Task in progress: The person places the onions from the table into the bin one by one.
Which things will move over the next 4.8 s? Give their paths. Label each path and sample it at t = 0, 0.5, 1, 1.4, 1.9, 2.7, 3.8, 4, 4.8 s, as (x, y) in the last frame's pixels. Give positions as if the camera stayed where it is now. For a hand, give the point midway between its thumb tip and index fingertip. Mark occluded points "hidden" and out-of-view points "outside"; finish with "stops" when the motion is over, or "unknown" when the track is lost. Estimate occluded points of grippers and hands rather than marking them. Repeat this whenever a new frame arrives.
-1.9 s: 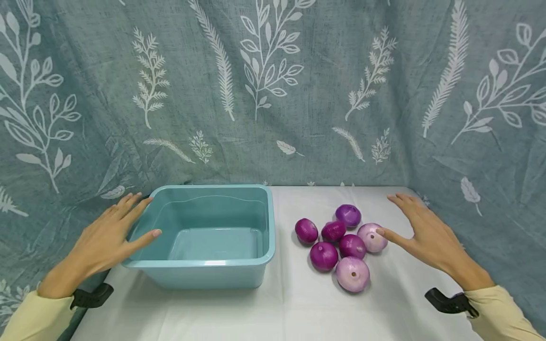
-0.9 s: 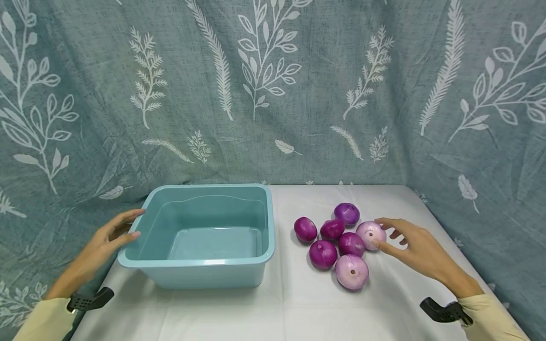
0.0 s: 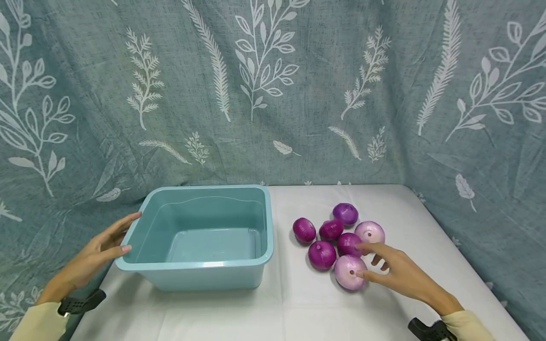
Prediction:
large pale pink onion: (350, 272) (350, 272) (349, 271) (350, 268) (349, 251) (320, 225) (274, 207) (267, 209) (240, 251)
right hand: (359, 257) (353, 268) (351, 268) (353, 265) (354, 249) (327, 224) (283, 206) (277, 207) (269, 210)

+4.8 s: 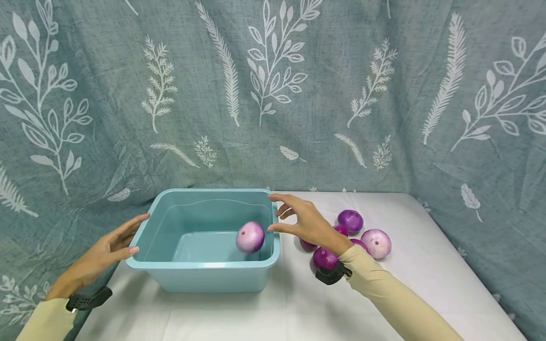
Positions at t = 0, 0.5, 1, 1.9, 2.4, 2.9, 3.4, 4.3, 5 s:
pale lilac and purple onion: (375, 243) (375, 243) (375, 243) (375, 243) (377, 242) (379, 240) (384, 232) (362, 220) (336, 213)
right hand: (277, 213) (318, 213) (362, 223) (378, 240) (380, 238) (382, 237) (386, 229) (366, 218) (341, 211)

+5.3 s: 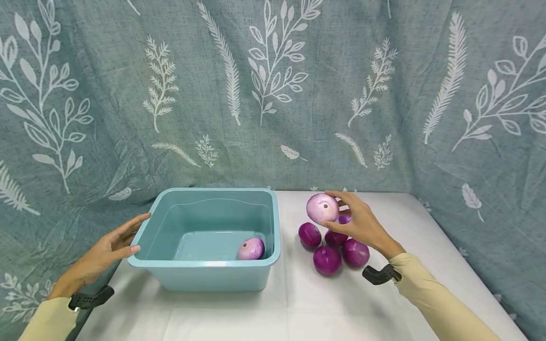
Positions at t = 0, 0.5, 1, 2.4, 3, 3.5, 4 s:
pale lilac and purple onion: (322, 208) (303, 204) (284, 200) (226, 240) stops
right hand: (328, 208) (309, 204) (290, 199) (318, 204) (351, 212) (355, 215) (357, 217)

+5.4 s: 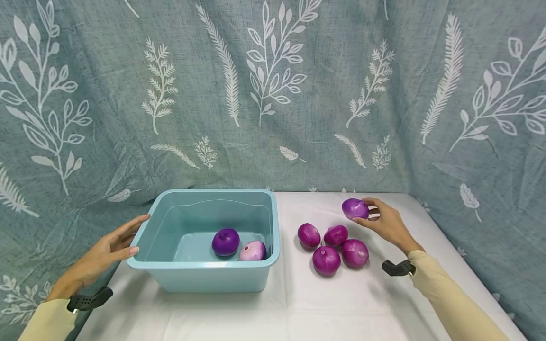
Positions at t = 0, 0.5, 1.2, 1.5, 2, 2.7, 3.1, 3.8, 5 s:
violet and white onion: (355, 209) (342, 207) (314, 205) (303, 205) (286, 207) (262, 213) (197, 242) stops
right hand: (360, 209) (348, 206) (322, 205) (312, 205) (296, 207) (276, 212) (294, 214) (352, 235) (356, 249)

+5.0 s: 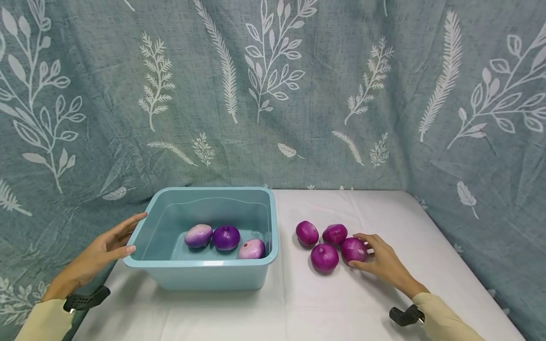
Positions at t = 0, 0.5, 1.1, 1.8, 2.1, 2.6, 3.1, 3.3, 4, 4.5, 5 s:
round magenta onion: (354, 251) (358, 251) (358, 237) (343, 225) (334, 222) (316, 215) (299, 209) (296, 207) (273, 205) (254, 218) (246, 236)
right hand: (354, 247) (360, 245) (359, 232) (346, 222) (337, 219) (320, 213) (306, 207) (302, 205) (281, 205) (274, 207) (303, 208)

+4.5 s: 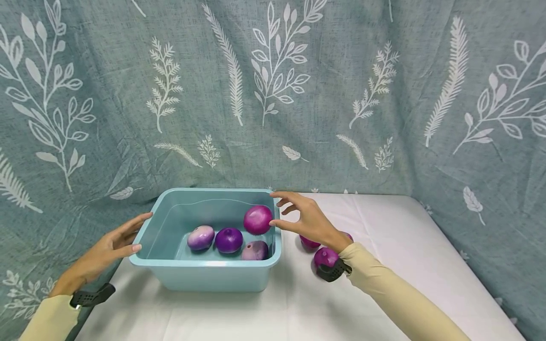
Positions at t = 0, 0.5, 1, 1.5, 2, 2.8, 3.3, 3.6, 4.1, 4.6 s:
round magenta onion: (258, 220) (250, 237) stops
magenta onion with pale patch: (346, 238) (346, 238) (346, 238) (346, 238) (343, 243) (347, 239) (348, 231) (345, 228) (340, 221) (329, 216)
right hand: (278, 209) (307, 211) (338, 221) (345, 232) (345, 238) (348, 235) (349, 227) (347, 224) (343, 217) (332, 213)

